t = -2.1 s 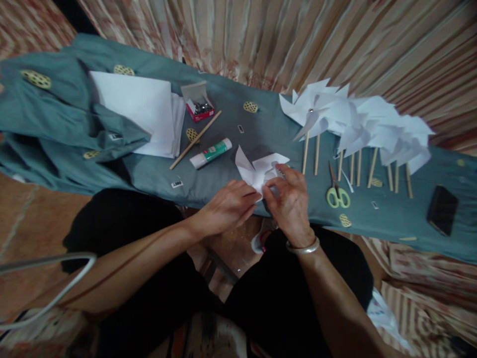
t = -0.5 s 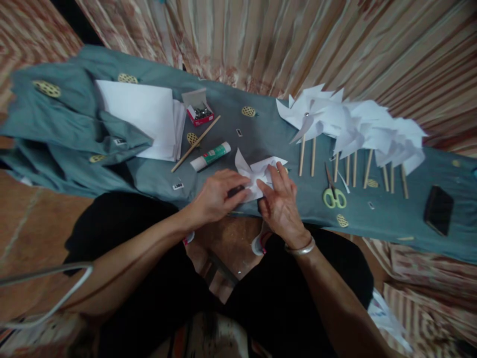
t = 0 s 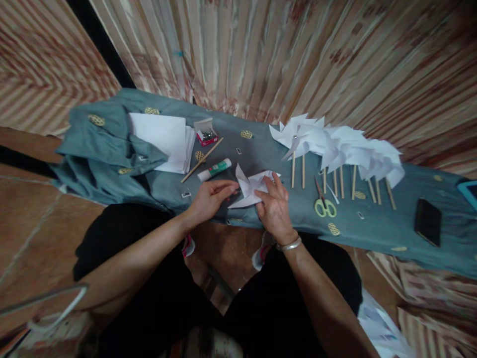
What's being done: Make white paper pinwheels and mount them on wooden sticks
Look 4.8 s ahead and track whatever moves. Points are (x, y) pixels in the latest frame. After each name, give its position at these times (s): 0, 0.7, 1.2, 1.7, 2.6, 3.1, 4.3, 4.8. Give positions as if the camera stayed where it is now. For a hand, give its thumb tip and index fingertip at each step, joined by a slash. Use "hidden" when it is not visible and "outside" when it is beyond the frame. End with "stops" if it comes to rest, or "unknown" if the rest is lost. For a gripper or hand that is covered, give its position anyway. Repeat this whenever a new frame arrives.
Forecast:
white paper pinwheel: (250, 190) (251, 187) (250, 189) (252, 176) (255, 174) (256, 176) (259, 182) (260, 183)
left hand: (238, 187)/(240, 187) (237, 181)/(247, 185) (241, 176)/(250, 181) (252, 177)/(254, 176) (261, 178)/(258, 175) (263, 182)/(257, 178) (262, 184)/(257, 179) (264, 188)/(258, 183)
right hand: (261, 201)/(253, 195) (258, 196)/(251, 192) (259, 201)/(252, 189) (240, 205)/(251, 179) (257, 198)/(254, 178) (269, 196)/(257, 181) (266, 189)/(275, 172) (261, 187)/(267, 181)

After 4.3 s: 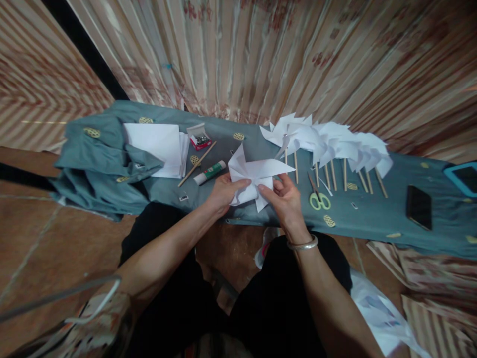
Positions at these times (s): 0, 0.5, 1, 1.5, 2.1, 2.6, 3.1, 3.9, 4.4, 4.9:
white paper pinwheel: (253, 180) (254, 181) (255, 182) (258, 191) (256, 191) (250, 186) (168, 110) (144, 100) (154, 102) (158, 105)
left hand: (255, 182)/(251, 178) (258, 185)/(252, 181) (259, 185)/(253, 180) (260, 199)/(256, 194) (258, 195)/(254, 188) (252, 189)/(249, 183) (166, 113)/(162, 108) (145, 103)/(143, 100) (155, 103)/(153, 105) (156, 104)/(153, 100)
right hand: (259, 186)/(267, 170) (255, 185)/(261, 179) (256, 185)/(260, 180) (259, 194)/(261, 184) (253, 197)/(258, 187) (255, 189)/(258, 178) (250, 182)/(249, 181) (199, 141)/(197, 143) (197, 139)/(193, 141) unknown

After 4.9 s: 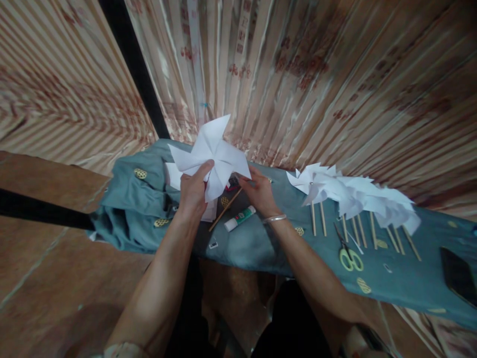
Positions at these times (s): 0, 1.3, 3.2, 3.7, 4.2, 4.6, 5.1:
white paper pinwheel: (213, 159) (270, 198) (283, 214) (284, 216) (284, 216) (287, 219) (290, 223)
left hand: (214, 160)/(209, 154) (274, 201)/(267, 197) (288, 220)/(283, 215) (289, 224)/(283, 217) (289, 223)/(284, 215) (292, 225)/(285, 213) (293, 229)/(287, 217)

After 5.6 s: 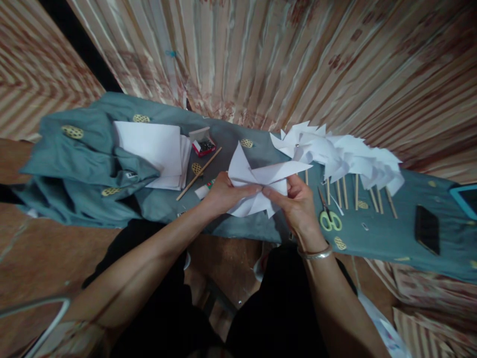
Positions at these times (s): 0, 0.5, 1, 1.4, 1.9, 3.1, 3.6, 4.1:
left hand: (262, 189)/(258, 180) (259, 186)/(256, 181) (258, 186)/(254, 182) (256, 187)/(250, 186) (254, 187)/(247, 188) (255, 187)/(250, 187) (252, 186)/(249, 188) (256, 189)/(253, 185)

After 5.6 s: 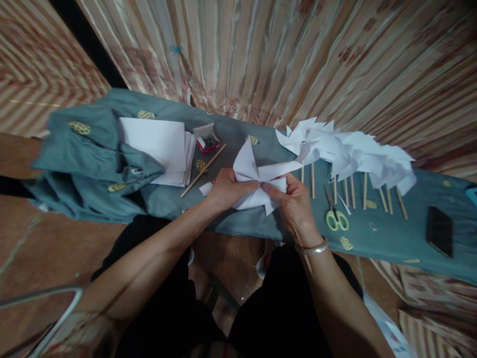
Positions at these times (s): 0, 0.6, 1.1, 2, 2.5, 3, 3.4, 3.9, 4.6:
white paper pinwheel: (260, 182) (265, 180) (278, 189) (281, 200) (304, 201) (314, 209) (313, 214) (312, 214) (307, 208)
wooden stick: (203, 170) (203, 170) (208, 162) (239, 177) (272, 186) (280, 194) (281, 199) (283, 198) (280, 193)
small metal thumbtack: (262, 184) (266, 182) (280, 190) hidden hidden hidden hidden hidden hidden
left hand: (261, 186)/(258, 181) (264, 181)/(259, 185) (210, 167)/(214, 162) (250, 174)/(249, 168) (269, 192)/(265, 197) (273, 202)/(276, 203) (274, 200)/(277, 201) (280, 200)/(280, 202) (276, 201)/(274, 204)
right hand: (262, 185)/(267, 177) (266, 184)/(272, 177) (283, 192)/(288, 186) (289, 203)/(295, 189) (311, 204)/(323, 190) (322, 213)/(333, 197) (326, 219)/(333, 202) (322, 219)/(329, 201) (322, 211)/(330, 195)

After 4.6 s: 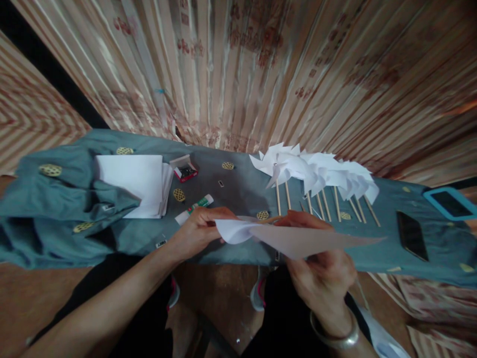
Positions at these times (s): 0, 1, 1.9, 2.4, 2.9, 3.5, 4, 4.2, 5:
white paper pinwheel: (270, 234) (249, 240) (236, 238) stops
wooden stick: (242, 222) (221, 309) (223, 296) (222, 295) (222, 294) (222, 299) (223, 293) (223, 290) (226, 283)
left hand: (242, 229)/(243, 231) (241, 275)/(237, 263) (231, 269)/(231, 268) (231, 271)/(231, 268) (232, 270)/(230, 269) (234, 274)/(234, 272) (235, 270)/(234, 272) stops
right hand: (283, 235)/(285, 220) (248, 243)/(249, 231) (238, 238)/(238, 230) (238, 237)/(238, 229) (236, 239)/(237, 229) (237, 238)/(239, 225) (238, 237)/(241, 227) (237, 237)/(242, 228) (236, 236)/(238, 227)

